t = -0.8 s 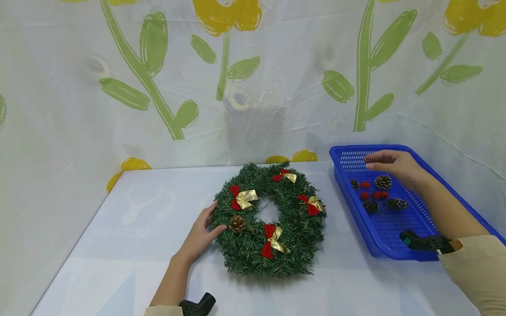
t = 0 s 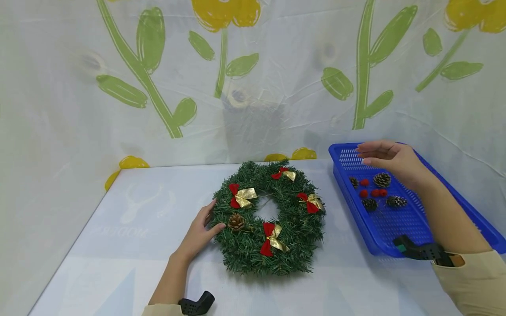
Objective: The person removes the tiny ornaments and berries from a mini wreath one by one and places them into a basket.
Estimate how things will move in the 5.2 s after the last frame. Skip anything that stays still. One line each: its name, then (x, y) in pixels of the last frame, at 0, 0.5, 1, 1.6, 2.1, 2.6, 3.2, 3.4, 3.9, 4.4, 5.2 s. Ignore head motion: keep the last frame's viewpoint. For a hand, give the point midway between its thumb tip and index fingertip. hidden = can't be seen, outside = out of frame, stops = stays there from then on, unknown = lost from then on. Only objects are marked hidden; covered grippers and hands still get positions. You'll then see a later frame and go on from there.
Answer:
right hand: (360, 155) (347, 162) (331, 172) (302, 184) (279, 194) (260, 198) (238, 211) (236, 215) (233, 220) (230, 223) (234, 220)

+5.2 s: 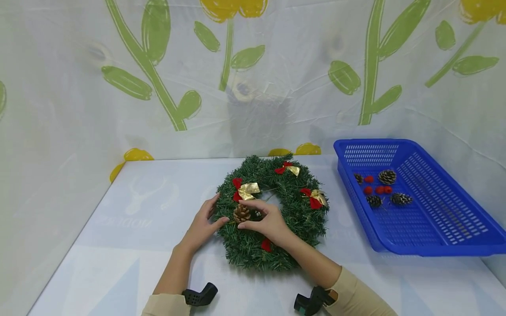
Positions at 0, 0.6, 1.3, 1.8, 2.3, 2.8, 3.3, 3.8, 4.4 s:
golden brown pine cone: (242, 214) (247, 212) (263, 206) (281, 199) (294, 195) (312, 192) (327, 189) (344, 185) (365, 173)
right hand: (237, 214) (242, 213) (261, 208) (278, 202) (292, 198) (309, 194) (324, 191) (343, 186) (365, 174)

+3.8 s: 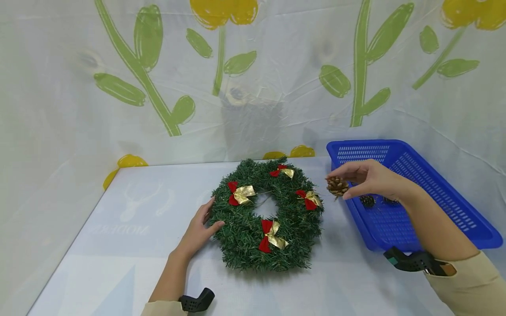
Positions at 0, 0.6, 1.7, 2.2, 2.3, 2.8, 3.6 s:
golden brown pine cone: (337, 185) (358, 173) (384, 186) (381, 195) (379, 194) (377, 199) (377, 200)
right hand: (336, 187) (358, 174) (384, 190) (381, 196) (380, 198) (378, 202) unknown

